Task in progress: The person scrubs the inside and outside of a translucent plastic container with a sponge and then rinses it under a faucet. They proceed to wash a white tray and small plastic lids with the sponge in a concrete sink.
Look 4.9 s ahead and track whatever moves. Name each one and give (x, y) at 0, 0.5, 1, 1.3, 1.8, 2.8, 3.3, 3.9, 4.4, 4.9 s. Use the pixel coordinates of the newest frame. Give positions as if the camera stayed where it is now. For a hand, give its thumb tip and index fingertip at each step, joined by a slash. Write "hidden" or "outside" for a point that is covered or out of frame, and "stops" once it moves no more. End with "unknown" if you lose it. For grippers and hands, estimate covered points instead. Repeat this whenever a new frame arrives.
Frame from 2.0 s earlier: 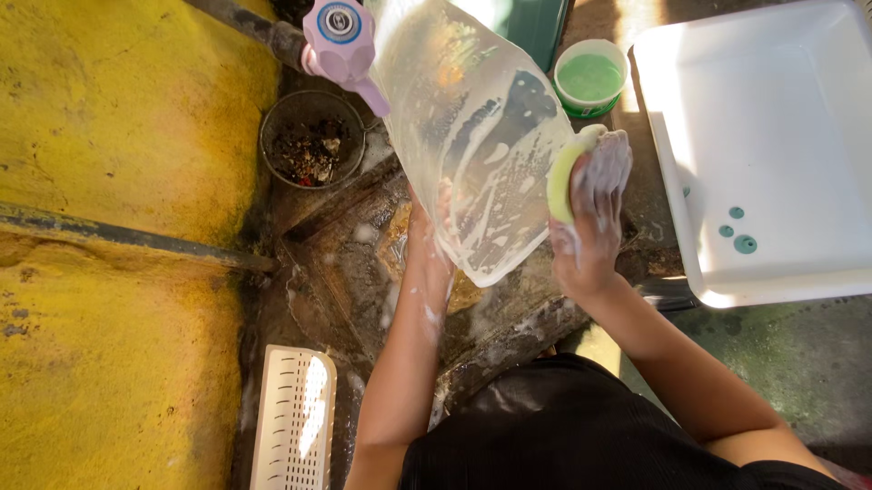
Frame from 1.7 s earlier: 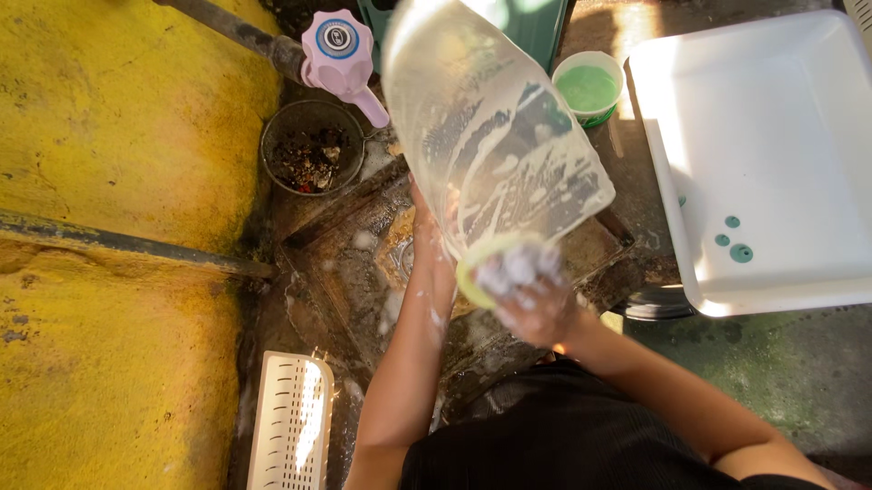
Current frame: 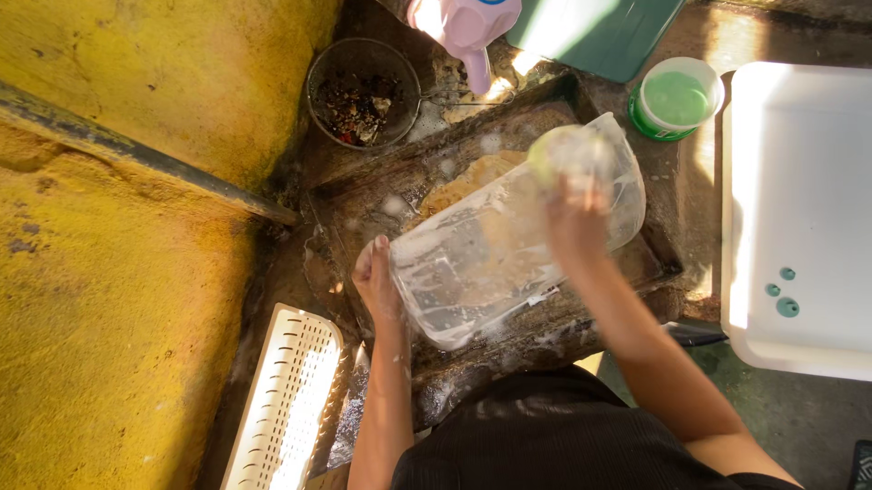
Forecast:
translucent plastic container: (515, 234) (516, 236) (522, 234) (522, 234) (534, 223) (533, 227) (503, 239) (517, 227) (527, 222) (503, 210)
round yellow-green sponge: (564, 157) (573, 162) (539, 195) (556, 187) (441, 259) (434, 261) (559, 133) (468, 207) (412, 263) (482, 191)
left hand: (380, 240)/(388, 263) (389, 258)/(396, 264) (395, 260)/(399, 259) (397, 263)/(397, 261) (403, 283)/(386, 264) (396, 272)/(376, 257) (360, 276)/(348, 261) (361, 272)/(357, 259) (360, 280)/(363, 261) (352, 250)/(360, 233)
right hand: (541, 180)/(555, 165) (548, 197)/(558, 187) (532, 196)/(536, 183) (553, 200)/(557, 179) (456, 274)/(461, 252) (420, 293)/(420, 277) (538, 153)/(548, 135) (438, 222)/(444, 208) (409, 282)/(390, 286) (460, 238)/(460, 200)

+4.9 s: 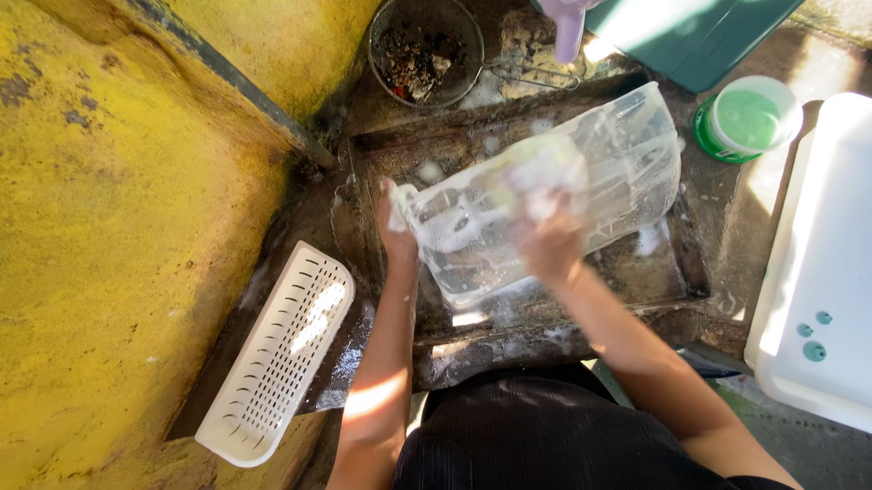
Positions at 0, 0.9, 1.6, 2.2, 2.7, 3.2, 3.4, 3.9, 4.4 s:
translucent plastic container: (545, 197) (540, 188) (548, 257) (599, 196) (638, 203) (606, 201) (612, 213) (633, 205) (620, 192)
round yellow-green sponge: (538, 170) (634, 150) (593, 188) (530, 230) (657, 121) (658, 272) (678, 301) (537, 272) outside
left hand: (386, 200)/(396, 185) (410, 172)/(422, 192) (493, 163)/(514, 144) (500, 57)/(574, 84) (577, 88)/(612, 67) (549, 83)/(584, 79) (562, 83)/(583, 80) (583, 86)/(622, 99) (529, 78)/(558, 77)
right hand: (502, 212)/(513, 174) (605, 180)/(608, 141) (611, 302)/(597, 243) (544, 310)/(509, 278) (722, 124)/(744, 76) (665, 324)/(674, 289) (665, 346)/(696, 303) (564, 321)/(540, 285) (744, 342)/(775, 313)

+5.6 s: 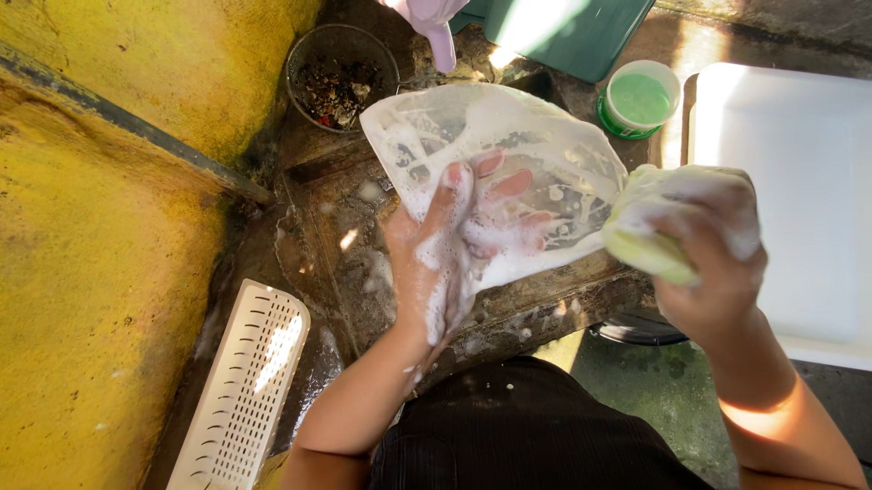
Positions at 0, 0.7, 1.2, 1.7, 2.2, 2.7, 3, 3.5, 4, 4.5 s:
translucent plastic container: (497, 177) (494, 189) (429, 208) (460, 226) (450, 225) (458, 216) (540, 143) (484, 178) (491, 168) (468, 163)
round yellow-green sponge: (657, 229) (647, 225) (493, 242) (585, 171) (543, 192) (697, 184) (848, 172) (623, 108) (648, 155) (541, 89)
left hand: (451, 173)/(473, 155) (455, 191)/(476, 178) (363, 214)/(375, 206) (355, 254)/(349, 238) (320, 239)/(329, 220) (504, 209)/(550, 176) (494, 201)/(501, 204) (529, 193)/(529, 166) (492, 176)/(489, 178) (457, 157)/(447, 87)
right hand: (617, 228)/(646, 213) (597, 238)/(623, 212) (492, 282)/(502, 265) (574, 183)/(569, 167) (543, 200)/(552, 184) (684, 198)/(730, 170) (818, 161)/(858, 143) (598, 131)/(600, 108) (602, 180)/(610, 136) (556, 104)/(554, 83)

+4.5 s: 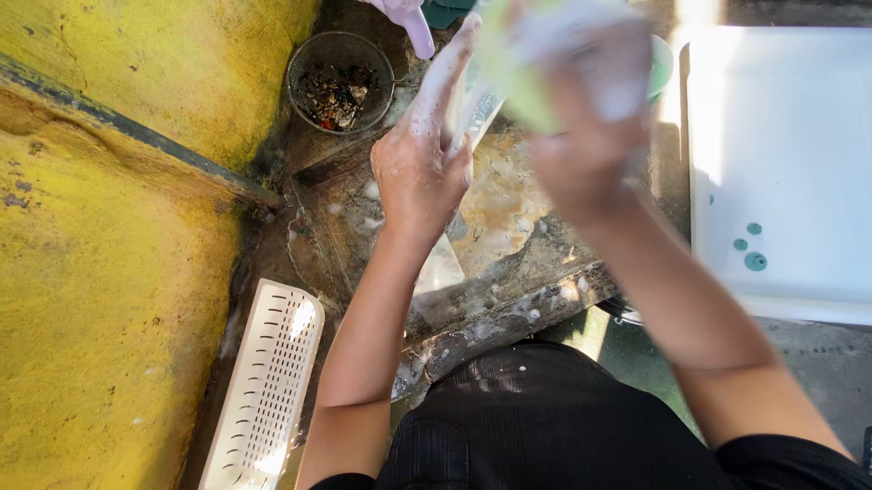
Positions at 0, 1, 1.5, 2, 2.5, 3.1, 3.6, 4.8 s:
translucent plastic container: (470, 143) (493, 126) (491, 122) (475, 142) (467, 123) (483, 123) (483, 162) (480, 159)
round yellow-green sponge: (531, 61) (574, 82) (571, 104) (486, 87) (640, 90) (626, 36) (481, 59) (492, 187)
left hand: (459, 139)/(443, 71) (451, 159)/(434, 107) (429, 145)/(434, 108) (428, 149)/(421, 108) (408, 200)/(395, 153) (415, 212)/(398, 155) (435, 225)/(423, 179) (423, 242)/(456, 190)
right hand: (548, 76)/(542, 54) (560, 82)/(585, 87) (558, 102)/(573, 107) (486, 94)/(494, 67) (621, 83)/(628, 74) (616, 8)/outside (498, 44)/(490, 42) (522, 174)/(489, 148)

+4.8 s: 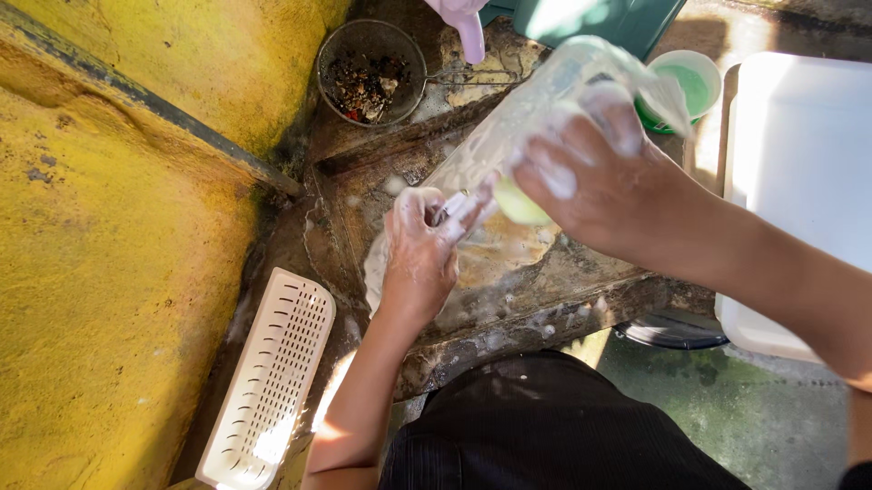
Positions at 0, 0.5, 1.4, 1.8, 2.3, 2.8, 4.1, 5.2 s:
translucent plastic container: (511, 163) (507, 172) (489, 225) (498, 214) (528, 194) (620, 187) (497, 194) (500, 195)
round yellow-green sponge: (525, 195) (728, 167) (617, 212) (590, 199) (545, 271) (553, 263) (575, 152) (416, 251)
left hand: (441, 242)/(484, 193) (430, 240)/(484, 226) (427, 189)/(416, 153) (435, 198)/(427, 186) (558, 205)/(550, 185) (513, 231)/(486, 218) (547, 153)/(525, 160) (384, 168)/(372, 168)
right hand: (556, 184)/(527, 154) (687, 195)/(705, 148) (612, 210)/(617, 199) (581, 210)/(604, 184) (544, 300)/(557, 279) (553, 297)/(555, 251) (582, 187)/(589, 153) (408, 243)/(410, 244)

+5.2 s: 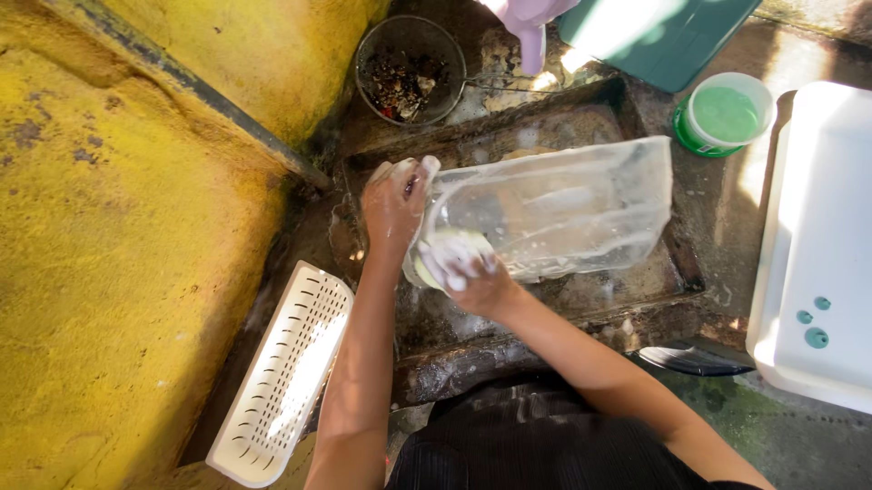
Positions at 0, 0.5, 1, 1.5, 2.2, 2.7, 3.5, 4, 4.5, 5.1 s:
translucent plastic container: (542, 211) (529, 187) (530, 188) (514, 186) (608, 212) (257, 419) (389, 265) stops
round yellow-green sponge: (450, 259) (451, 221) (476, 164) (558, 170) (741, 264) (400, 315) (600, 286) outside outside outside
left hand: (423, 173)/(410, 172) (415, 165)/(407, 160) (411, 170)/(402, 157) (400, 167)/(393, 163) (418, 202)/(413, 209) outside (476, 310)/(478, 294) (810, 261)/(817, 256) (797, 298)/(816, 298) (801, 377)/(844, 379)
right hand: (441, 250)/(445, 251) (451, 219)/(457, 216) (481, 198)/(469, 177) (551, 180)/(563, 157) (765, 253)/(747, 213) (405, 324)/(395, 290) (633, 267)/(600, 245) outside outside outside

